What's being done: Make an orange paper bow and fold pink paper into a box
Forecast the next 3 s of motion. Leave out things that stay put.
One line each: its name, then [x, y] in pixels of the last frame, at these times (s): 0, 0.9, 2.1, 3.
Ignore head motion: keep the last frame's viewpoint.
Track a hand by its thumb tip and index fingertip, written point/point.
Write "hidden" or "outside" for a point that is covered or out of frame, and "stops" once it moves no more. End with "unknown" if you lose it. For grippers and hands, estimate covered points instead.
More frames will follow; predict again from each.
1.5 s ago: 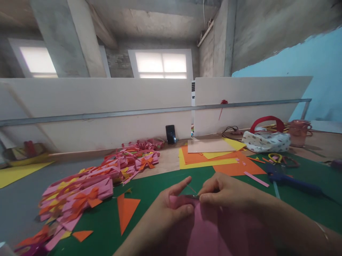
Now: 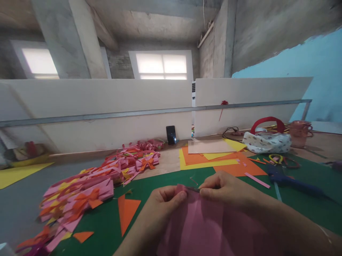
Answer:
pink paper sheet: [197, 224] [203, 228] stops
left hand: [191, 190]/[193, 202] [197, 197]/[199, 204] [198, 196]/[201, 205] [198, 197]/[199, 208]
right hand: [205, 196]/[218, 203] [201, 197]/[212, 208] [200, 198]/[206, 211] [201, 197]/[220, 200]

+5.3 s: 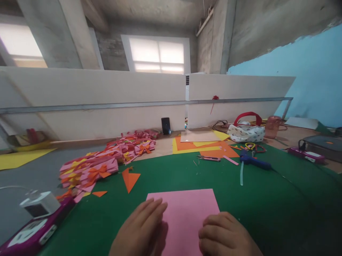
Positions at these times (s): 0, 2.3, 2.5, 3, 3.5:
pink paper sheet: [184, 219] [180, 195] [179, 195] [180, 195] [183, 196]
right hand: [206, 255]/[200, 255] [202, 206]/[200, 217] [198, 202]/[202, 214] [200, 205]/[201, 213] [211, 201]/[213, 206]

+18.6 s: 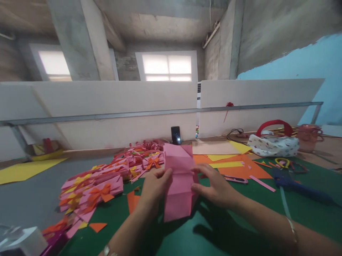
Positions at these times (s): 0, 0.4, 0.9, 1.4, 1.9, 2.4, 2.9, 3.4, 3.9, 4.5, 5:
pink paper sheet: [178, 181] [196, 196] [199, 195] [196, 174] [192, 170] [192, 164] [180, 163] [186, 167] [193, 161] [188, 166] [196, 194]
right hand: [192, 186]/[190, 173] [187, 195]/[188, 172] [191, 194]/[188, 175] [212, 168]/[211, 167] [208, 167]/[207, 166] [211, 161]/[212, 162] [199, 182]/[193, 170] [200, 177]/[197, 175] [211, 149]/[207, 159] [215, 174]/[211, 170] [216, 195]/[208, 179]

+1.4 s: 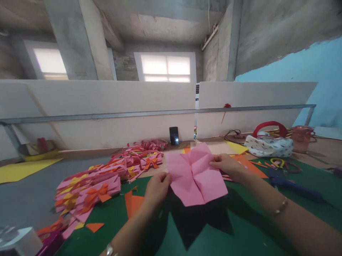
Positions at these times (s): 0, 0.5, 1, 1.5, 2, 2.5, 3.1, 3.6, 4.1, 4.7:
pink paper sheet: [194, 175] [190, 171] [190, 165] [179, 164] [184, 168] [191, 162] [187, 167] [194, 194] [181, 187] [186, 188]
right hand: [210, 168]/[209, 167] [206, 167]/[205, 166] [209, 162]/[210, 162] [197, 182]/[191, 170] [198, 177]/[195, 175] [209, 150]/[205, 160] [212, 174]/[209, 170] [213, 195]/[206, 179] [208, 214]/[196, 209] [214, 200]/[212, 194]

